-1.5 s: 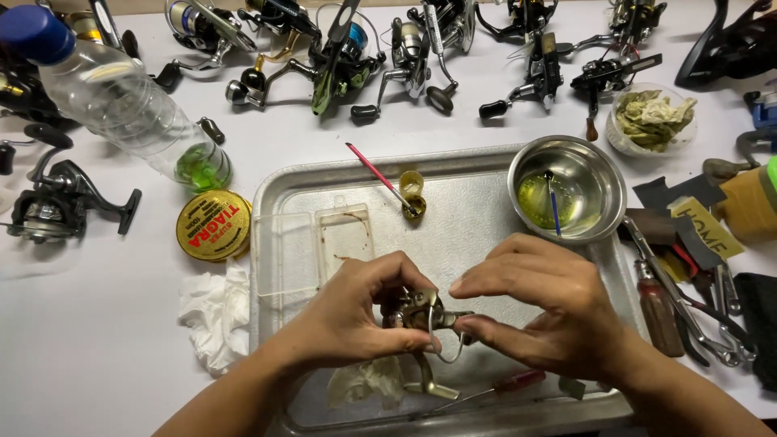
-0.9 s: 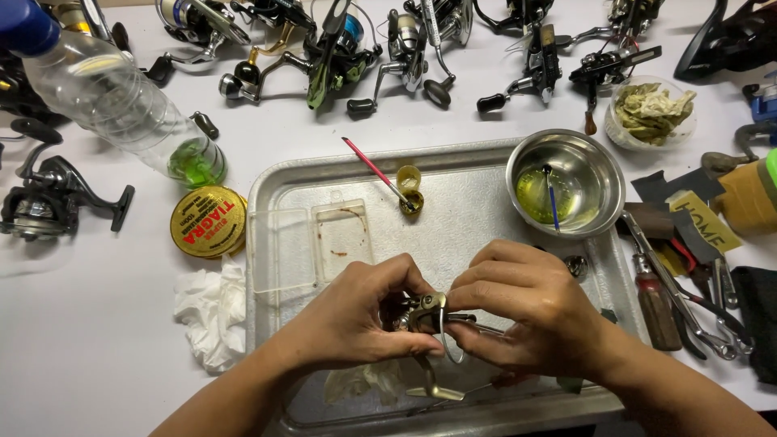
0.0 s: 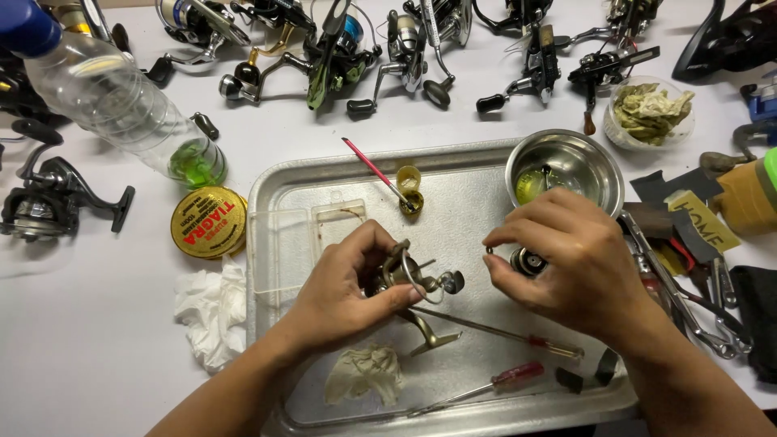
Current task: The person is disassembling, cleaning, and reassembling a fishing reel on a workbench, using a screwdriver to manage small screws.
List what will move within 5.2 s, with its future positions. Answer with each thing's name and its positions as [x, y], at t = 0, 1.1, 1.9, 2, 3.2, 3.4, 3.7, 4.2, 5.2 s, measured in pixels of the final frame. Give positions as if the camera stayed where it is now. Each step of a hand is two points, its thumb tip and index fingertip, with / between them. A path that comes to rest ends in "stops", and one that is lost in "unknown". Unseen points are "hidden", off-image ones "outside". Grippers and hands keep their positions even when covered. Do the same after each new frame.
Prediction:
bronze fishing reel body: [386, 284] [376, 273] [376, 273] [376, 273] [375, 276] [375, 276] [374, 274] [322, 242] [324, 242]
reel crank handle with black knob: [442, 283] [430, 293] [424, 300] [428, 290] [426, 308] [433, 276] [437, 303] [421, 312] [278, 295]
reel rotor with wire bail: [406, 271] [385, 236] [388, 237] [388, 237] [387, 236] [389, 239] [386, 234] [329, 205] [327, 206]
left hand: [422, 295]/[394, 270] [384, 237]/[390, 231] [381, 236]/[384, 229] [382, 240]/[386, 234] [384, 241]/[393, 227] [384, 242]/[392, 234] [382, 239]/[388, 231] [310, 200]/[329, 211] [318, 206]/[324, 212]
right hand: [485, 255]/[493, 246] [441, 328]/[441, 303] [435, 319]/[444, 310] [440, 296]/[451, 289] [446, 338]/[460, 335] [455, 274]/[468, 276] [466, 325]/[483, 320] [454, 309]/[462, 309] [325, 340]/[335, 332]

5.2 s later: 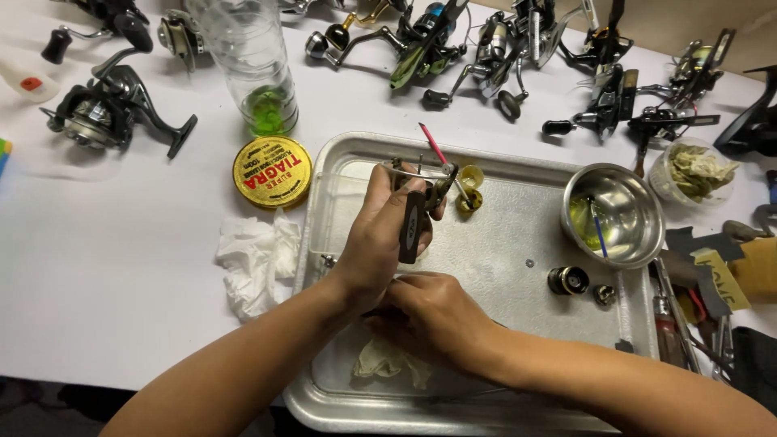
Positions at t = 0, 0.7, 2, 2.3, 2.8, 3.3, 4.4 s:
bronze fishing reel body: [410, 218] [441, 238] [468, 276] [471, 281] [479, 288] [474, 283] [480, 301]
reel rotor with wire bail: [422, 185] [448, 213] [484, 268] [487, 274] [491, 283] [498, 286] [504, 309]
steel offset ring wrench: [675, 318] [675, 318] [675, 318] [675, 318] [663, 281] [702, 307] [550, 326]
left hand: [417, 182]/[415, 190] [457, 231]/[446, 211] [497, 288]/[488, 259] [497, 296]/[493, 257] [501, 305]/[496, 274] [501, 314]/[502, 275] [503, 333]/[514, 296]
right hand: [373, 315]/[384, 310] [543, 268]/[549, 261] [554, 238]/[573, 240] [775, 244]/[771, 246] [671, 290]/[677, 299] [717, 321]/[707, 315] [567, 326]/[557, 331]

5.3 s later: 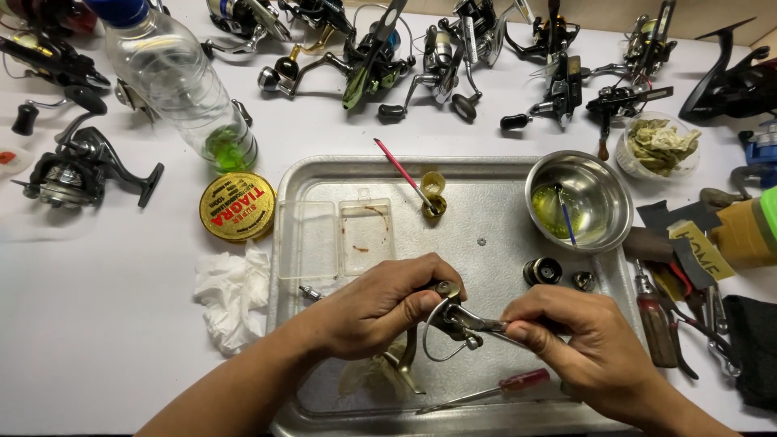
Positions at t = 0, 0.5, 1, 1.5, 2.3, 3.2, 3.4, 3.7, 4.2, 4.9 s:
bronze fishing reel body: [419, 316] [416, 306] [414, 304] [400, 337] [397, 323] [406, 290] [403, 276] [424, 289] [419, 296] [426, 284]
reel rotor with wire bail: [447, 316] [441, 305] [438, 302] [437, 332] [428, 315] [426, 283] [419, 268] [440, 283] [442, 289] [449, 282]
steel offset ring wrench: [504, 329] [491, 326] [499, 325] [497, 325] [491, 320] [477, 309] [548, 288] [683, 223] [633, 239] [671, 272]
left hand: [438, 298]/[452, 305] [428, 290]/[450, 290] [425, 281]/[449, 285] [440, 302]/[453, 314] [428, 279]/[443, 297] [416, 246]/[440, 266] [410, 235]/[435, 260] [435, 253]/[447, 277] [438, 263]/[439, 280] [449, 294]/[452, 274]
right hand: [508, 329]/[505, 334] [498, 329]/[496, 336] [508, 326]/[503, 334] [506, 324]/[499, 321] [498, 320]/[496, 326] [483, 313]/[485, 328] [556, 303]/[538, 299] [680, 232]/[684, 222] [634, 247]/[642, 234] [470, 295]/[472, 283]

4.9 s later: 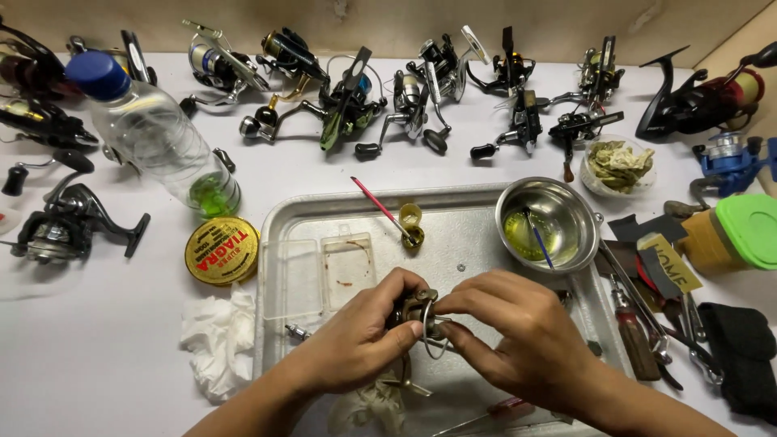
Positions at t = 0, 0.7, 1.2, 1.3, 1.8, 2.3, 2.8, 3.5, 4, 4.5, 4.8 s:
bronze fishing reel body: [401, 318] [403, 323] [405, 319] [406, 321] [404, 321] [405, 323] [405, 322] [405, 321] [404, 320] [383, 298] [381, 302]
reel rotor with wire bail: [422, 314] [430, 313] [433, 308] [435, 311] [435, 311] [435, 311] [435, 310] [434, 311] [434, 310] [413, 292] [413, 299]
small brass nut: hidden hidden hidden hidden hidden hidden hidden hidden hidden [463, 279] [448, 284]
left hand: [422, 326]/[425, 306] [429, 328]/[426, 307] [434, 332]/[429, 303] [437, 340]/[430, 304] [436, 343]/[430, 303] [437, 342]/[429, 302] [437, 342]/[430, 301] [437, 342]/[429, 300] [437, 341]/[431, 300] [415, 295]/[413, 278] [412, 297]/[420, 280]
right hand: [440, 326]/[441, 314] [443, 323]/[440, 310] [447, 314]/[451, 313] [449, 318]/[449, 309] [445, 319]/[451, 310] [447, 318]/[447, 310] [447, 314]/[450, 313] [445, 320]/[445, 307] [453, 312]/[453, 304] [468, 282]/[471, 274] [451, 282]/[460, 282]

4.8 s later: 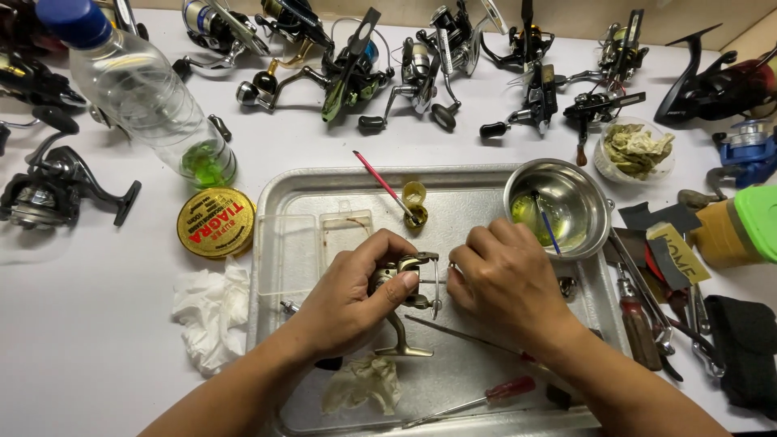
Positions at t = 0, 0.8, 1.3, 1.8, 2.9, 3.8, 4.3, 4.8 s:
bronze fishing reel body: [382, 282] [409, 293] [409, 273] [416, 281] [413, 282] [437, 308] [440, 314] [445, 308]
reel rotor with wire bail: [415, 279] [446, 289] [489, 206] [445, 201] [452, 198] stops
left hand: [416, 277]/[423, 260] [437, 319]/[436, 269] [428, 294]/[410, 264] [427, 306]/[416, 266] [424, 312]/[406, 259] [436, 328]/[427, 282] [440, 349]/[430, 291] [443, 355]/[425, 301]
right hand: [455, 264]/[464, 264] [445, 319]/[435, 268] [492, 230]/[482, 181] [473, 197]/[432, 173] [447, 288]/[440, 274] [455, 285]/[440, 279] [455, 288]/[444, 276] [456, 286]/[448, 275]

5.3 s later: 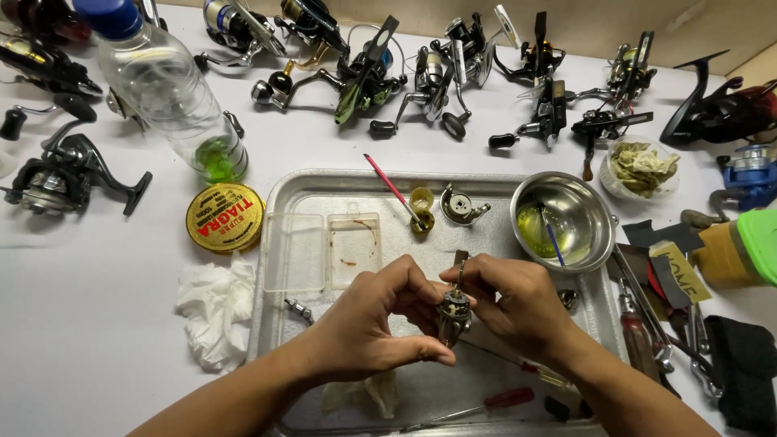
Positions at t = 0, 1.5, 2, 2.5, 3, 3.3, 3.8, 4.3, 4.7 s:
bronze fishing reel body: [453, 317] [446, 305] [438, 294] [431, 292] [430, 290] [429, 288] [428, 290] stops
left hand: [450, 367]/[432, 307] [444, 348]/[425, 296] [420, 292]/[420, 280] [420, 283]/[413, 277] [417, 278]/[413, 273] [418, 278]/[416, 273] [415, 278]/[410, 273] [415, 274]/[410, 273] [420, 276]/[442, 277]
right hand: [465, 292]/[448, 279] [456, 293]/[455, 280] [460, 286]/[456, 275] [473, 288]/[466, 274] stops

